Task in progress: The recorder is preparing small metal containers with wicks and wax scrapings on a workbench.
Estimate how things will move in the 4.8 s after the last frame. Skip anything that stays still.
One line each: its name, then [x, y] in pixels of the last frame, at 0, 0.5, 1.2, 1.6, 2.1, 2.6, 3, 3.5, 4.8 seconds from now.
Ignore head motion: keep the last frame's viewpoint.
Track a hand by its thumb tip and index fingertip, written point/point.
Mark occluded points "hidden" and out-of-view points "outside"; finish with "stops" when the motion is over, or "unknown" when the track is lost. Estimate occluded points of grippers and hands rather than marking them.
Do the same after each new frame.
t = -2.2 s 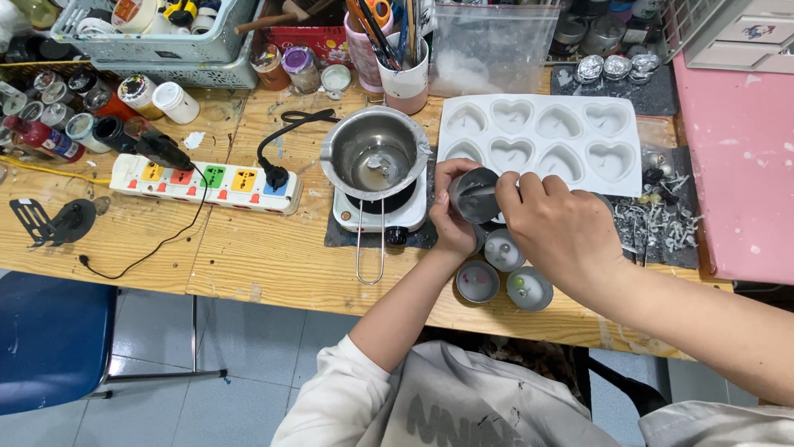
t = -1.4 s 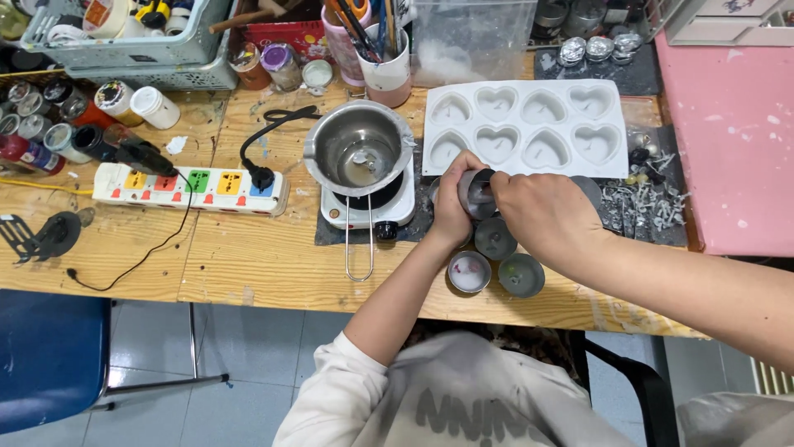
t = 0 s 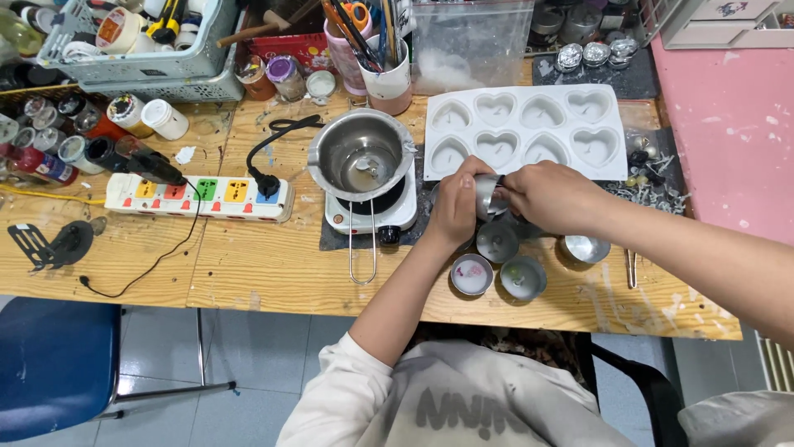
small round metal candle tin: [489, 197] [486, 195] [487, 202] [483, 194] [487, 192] [472, 188] [474, 189] [469, 187] [468, 175]
dark metal spoon: [500, 190] [496, 190] [493, 198] [492, 192] [501, 192] [477, 152] [408, 131] [404, 126] [483, 168]
left hand: [468, 174]/[491, 175] [464, 172]/[483, 176] [478, 181]/[487, 200] [463, 170]/[478, 187] [467, 173]/[486, 170] [444, 167]/[465, 168] [446, 167]/[470, 182] [443, 162]/[470, 181] [436, 170]/[460, 151]
right hand: [501, 194]/[512, 202] [516, 207]/[522, 204] [521, 213]/[521, 213] [509, 208]/[513, 204] [493, 199]/[511, 226] [471, 148]/[491, 176] [383, 149]/[425, 133] [381, 148]/[433, 123] [501, 178]/[513, 179]

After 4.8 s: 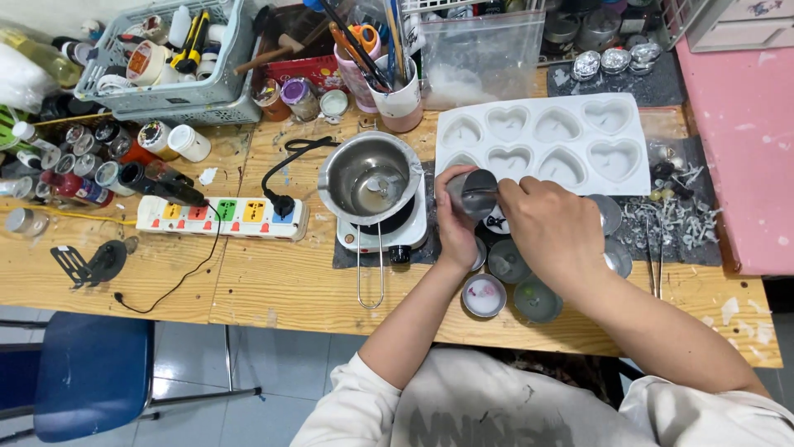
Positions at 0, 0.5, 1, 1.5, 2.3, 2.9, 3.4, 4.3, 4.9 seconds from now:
small round metal candle tin: [473, 195] [470, 200] [482, 208] [485, 209] [483, 210] [478, 201] [486, 205] [471, 198] [472, 197]
dark metal spoon: [485, 190] [477, 196] [483, 203] [492, 203] [491, 202] [488, 192] [415, 150] [484, 205] [484, 193]
left hand: [439, 191]/[464, 170] [443, 185]/[477, 181] [462, 182]/[496, 194] [461, 184]/[495, 193] [460, 186]/[491, 195] [449, 180]/[481, 183] [458, 176]/[484, 196] [433, 177]/[475, 180] [441, 195]/[463, 173]
right hand: [504, 200]/[516, 201] [509, 216]/[508, 208] [518, 221]/[517, 214] [518, 226]/[517, 219] [515, 224]/[515, 218] [487, 204]/[505, 209] [414, 147]/[447, 154] [542, 216]/[527, 201] [520, 202]/[514, 188]

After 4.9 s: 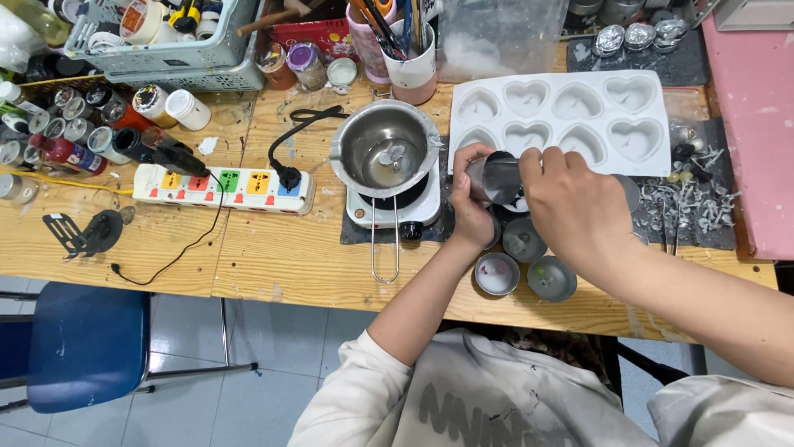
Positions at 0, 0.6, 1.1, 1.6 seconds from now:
small round metal candle tin: [495, 178] [507, 188] [519, 185] [517, 184]
dark metal spoon: [510, 174] [522, 175] [525, 168] [532, 169]
left hand: [463, 175]/[486, 153] [471, 167]/[499, 169] [489, 159]/[507, 167] [492, 155]/[506, 167]
right hand: [549, 184]/[543, 169] [544, 184]/[549, 181] [553, 180]/[555, 176] [529, 173]/[555, 174]

